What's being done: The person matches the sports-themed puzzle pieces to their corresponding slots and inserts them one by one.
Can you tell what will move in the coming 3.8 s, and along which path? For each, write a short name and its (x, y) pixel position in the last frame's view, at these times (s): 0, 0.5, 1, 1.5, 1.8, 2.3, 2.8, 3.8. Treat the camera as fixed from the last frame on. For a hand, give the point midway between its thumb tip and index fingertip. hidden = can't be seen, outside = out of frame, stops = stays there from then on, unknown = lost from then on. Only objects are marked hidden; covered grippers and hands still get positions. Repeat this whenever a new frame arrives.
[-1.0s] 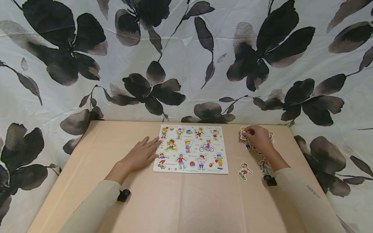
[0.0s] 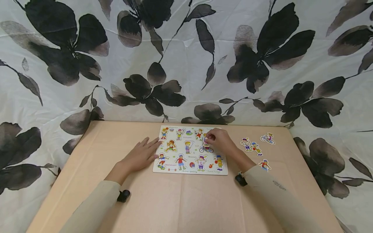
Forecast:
puzzle piece of blond child in purple: (206, 140) (191, 144) (188, 147) stops
right hand: (205, 140) (189, 145) (186, 148) (187, 148) (200, 145) (230, 143) (258, 140) (269, 139)

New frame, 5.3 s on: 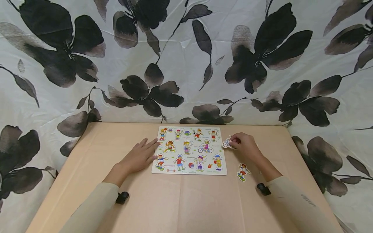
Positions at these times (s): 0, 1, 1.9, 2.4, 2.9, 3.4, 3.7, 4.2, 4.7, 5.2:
cyclist puzzle piece: (229, 142) (205, 149) stops
skateboarder puzzle piece: (243, 172) (243, 172) (243, 172) (243, 172) (243, 172) (243, 172) (243, 172) (242, 174) (241, 172) (224, 163)
right hand: (230, 143) (204, 150) (203, 149) (203, 149) (210, 146) (230, 153) (237, 164) (241, 173) (240, 171) (224, 162)

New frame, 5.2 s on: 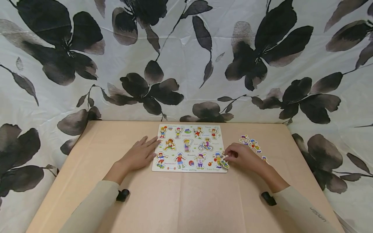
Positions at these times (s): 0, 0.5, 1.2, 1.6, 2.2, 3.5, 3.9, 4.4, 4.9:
skateboarder puzzle piece: (225, 160) (199, 156) (171, 157) (162, 159) stops
right hand: (224, 159) (197, 154) (167, 157) (160, 159) (157, 159) (177, 153) (205, 153) (244, 156) (262, 164)

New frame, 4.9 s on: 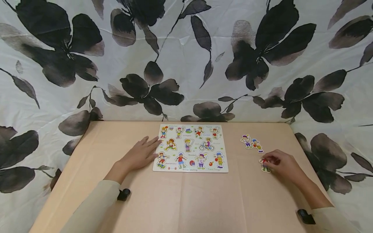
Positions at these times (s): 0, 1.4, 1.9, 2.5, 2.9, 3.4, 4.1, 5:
roller skater puzzle piece in red and blue: (265, 164) (236, 153) (213, 152) (192, 156) (183, 159) stops
right hand: (263, 163) (235, 155) (210, 154) (187, 158) (179, 160) (178, 161) (187, 156) (236, 140)

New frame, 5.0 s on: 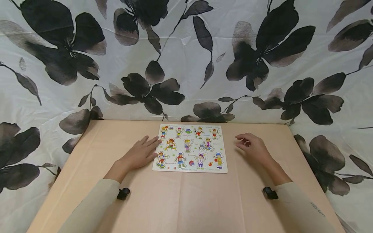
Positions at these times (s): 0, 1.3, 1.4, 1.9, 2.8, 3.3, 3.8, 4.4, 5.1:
puzzle piece of child in white and purple: hidden (244, 143) (243, 142) (232, 145) (210, 158) (202, 161) stops
right hand: (236, 142) (245, 142) (244, 142) (233, 145) (208, 158) (200, 162) (199, 162) (221, 153) (254, 146)

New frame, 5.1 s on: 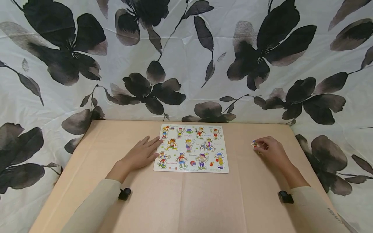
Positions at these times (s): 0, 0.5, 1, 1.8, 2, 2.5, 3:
puzzle piece of child in yellow with blue cap: (256, 146) (257, 147) (250, 147) (230, 156) (226, 158) (220, 161) hidden
right hand: (255, 147) (258, 147) (252, 147) (230, 157) (225, 158) (219, 161) unknown

